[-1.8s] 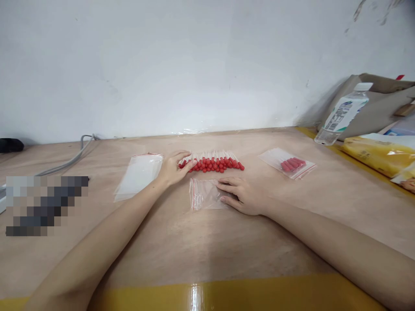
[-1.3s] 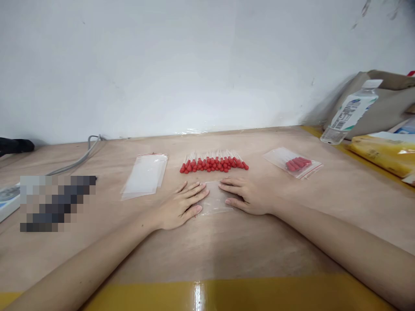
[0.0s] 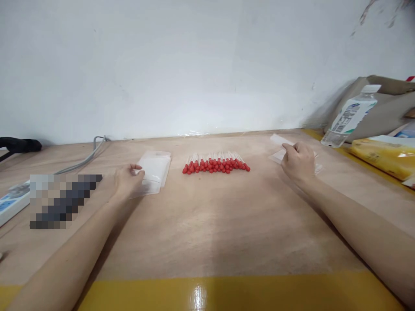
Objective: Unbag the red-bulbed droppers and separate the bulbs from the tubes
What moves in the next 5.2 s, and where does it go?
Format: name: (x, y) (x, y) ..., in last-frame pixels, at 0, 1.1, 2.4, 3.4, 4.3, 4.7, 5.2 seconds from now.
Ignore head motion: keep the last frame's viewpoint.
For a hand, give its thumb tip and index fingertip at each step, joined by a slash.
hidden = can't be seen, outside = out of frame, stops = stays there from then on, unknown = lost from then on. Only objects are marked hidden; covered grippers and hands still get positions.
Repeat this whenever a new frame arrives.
clear zip bag: (290, 152) (210, 200) (208, 200) (207, 201) (208, 202) (206, 198) (214, 195)
left hand: (146, 169)/(142, 169) (217, 202)/(226, 187) (218, 211)/(222, 184) (220, 191)/(232, 191) (221, 195)/(223, 197) (210, 184)/(217, 184) (213, 197)/(215, 180)
right hand: (288, 153)/(283, 145) (234, 189)/(233, 192) (228, 198)/(222, 187) (231, 200)/(227, 204) (231, 197)/(226, 200) (234, 197)/(230, 199) (225, 189)/(218, 187)

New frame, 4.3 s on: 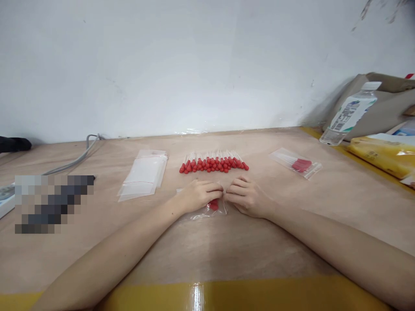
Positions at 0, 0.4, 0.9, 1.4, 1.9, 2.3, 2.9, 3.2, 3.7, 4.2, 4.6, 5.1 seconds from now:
clear zip bag: (205, 204) (203, 200) (211, 197) (211, 196) stops
bunch of red-bulbed droppers: hidden hidden hidden (215, 190) (216, 189) (223, 184) (238, 173) (260, 141) (242, 157) (243, 159) (244, 159) (243, 152)
left hand: (219, 195)/(221, 197) (208, 184)/(214, 184) (210, 197)/(212, 180) (212, 204)/(214, 183) (212, 202)/(214, 183) (211, 200)/(212, 181) stops
right hand: (229, 197)/(224, 201) (232, 197)/(228, 199) (223, 189)/(216, 187) (217, 193)/(218, 190) (220, 192)/(216, 191) (227, 186)/(226, 180) (249, 170)/(245, 167) (269, 143)/(266, 139) (249, 163)/(242, 159) (249, 164)/(245, 160) (251, 161)/(250, 158) (251, 157)/(246, 156)

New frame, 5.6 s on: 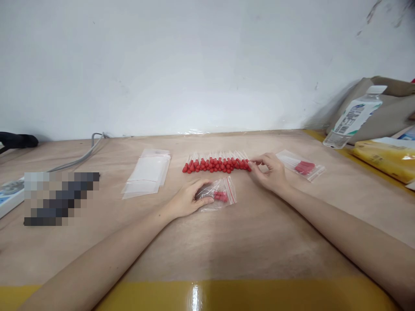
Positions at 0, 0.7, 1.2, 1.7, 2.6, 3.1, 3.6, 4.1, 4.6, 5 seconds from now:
clear zip bag: (216, 194) (214, 196) (213, 195) (209, 201) (209, 200) (209, 200) (210, 201) (207, 205) (151, 161) (153, 173)
clear zip bag: (301, 166) (301, 166) (301, 166) (301, 166) (301, 166) (301, 166) (301, 166) (295, 162) (269, 173) (218, 194)
bunch of red-bulbed droppers: (216, 196) (220, 197) (240, 174) (256, 155) (253, 161) (252, 162) (252, 162) (252, 162) hidden hidden
left hand: (214, 200)/(214, 183) (214, 200)/(214, 184) (211, 200)/(215, 180) (211, 202)/(217, 200) (218, 218)/(228, 195) (219, 218)/(224, 190) (209, 194)/(214, 186) (202, 191)/(196, 190) (145, 158)/(147, 151) (158, 162)/(156, 158)
right hand: (251, 164)/(250, 165) (228, 202)/(229, 198) (251, 170)/(245, 167) (262, 158)/(257, 154) (255, 166)/(253, 160) (230, 226)/(221, 212) (239, 201)/(233, 200) (289, 163)/(290, 163) unknown

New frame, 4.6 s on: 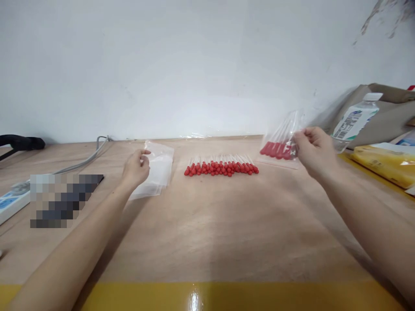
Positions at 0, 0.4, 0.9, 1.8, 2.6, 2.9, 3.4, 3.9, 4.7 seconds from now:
clear zip bag: (154, 164) (156, 175) (151, 177) stops
clear zip bag: (266, 178) (220, 197) (223, 200) (224, 199) (225, 198) (226, 196) (223, 193) (224, 194) (228, 195)
left hand: (149, 161)/(150, 154) (161, 165)/(160, 161) (214, 205)/(214, 190) (205, 195)/(204, 181) (209, 198)/(206, 181) (206, 198)/(204, 183) (201, 196)/(208, 192) (211, 198)/(214, 194) (213, 198)/(218, 196)

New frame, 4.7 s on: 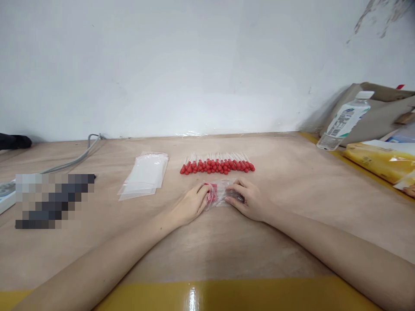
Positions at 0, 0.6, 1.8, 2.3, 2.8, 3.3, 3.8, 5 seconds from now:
bunch of red-bulbed droppers: (215, 195) (212, 196) (197, 192) (190, 186) (165, 156) (177, 163) (177, 163) (179, 167)
left hand: (208, 197)/(214, 195) (208, 201)/(213, 197) (194, 199)/(196, 190) (187, 187)/(190, 184) (167, 156)/(165, 155) (180, 162)/(180, 166) (178, 162)/(178, 161) (210, 196)/(208, 197)

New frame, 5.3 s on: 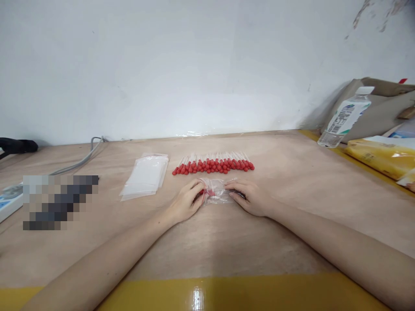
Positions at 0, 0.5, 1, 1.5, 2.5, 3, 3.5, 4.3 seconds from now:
clear zip bag: (221, 191) (218, 190) (217, 190) (216, 190) (216, 190) (216, 192) (215, 196) (218, 205)
bunch of red-bulbed droppers: (213, 193) (211, 193) (204, 193) (167, 165) (184, 164) (185, 166) (180, 166) (180, 166)
left hand: (208, 194)/(209, 195) (206, 194)/(204, 196) (205, 196)/(204, 192) (164, 165)/(162, 160) (194, 171)/(189, 156) (192, 175)/(195, 163) (202, 207)/(208, 187) (201, 200)/(197, 193)
right hand: (232, 194)/(223, 189) (231, 194)/(222, 188) (231, 195)/(223, 188) (231, 195)/(223, 189) (231, 195)/(223, 189) (232, 197)/(222, 189) (235, 203)/(224, 188) (238, 211)/(224, 191)

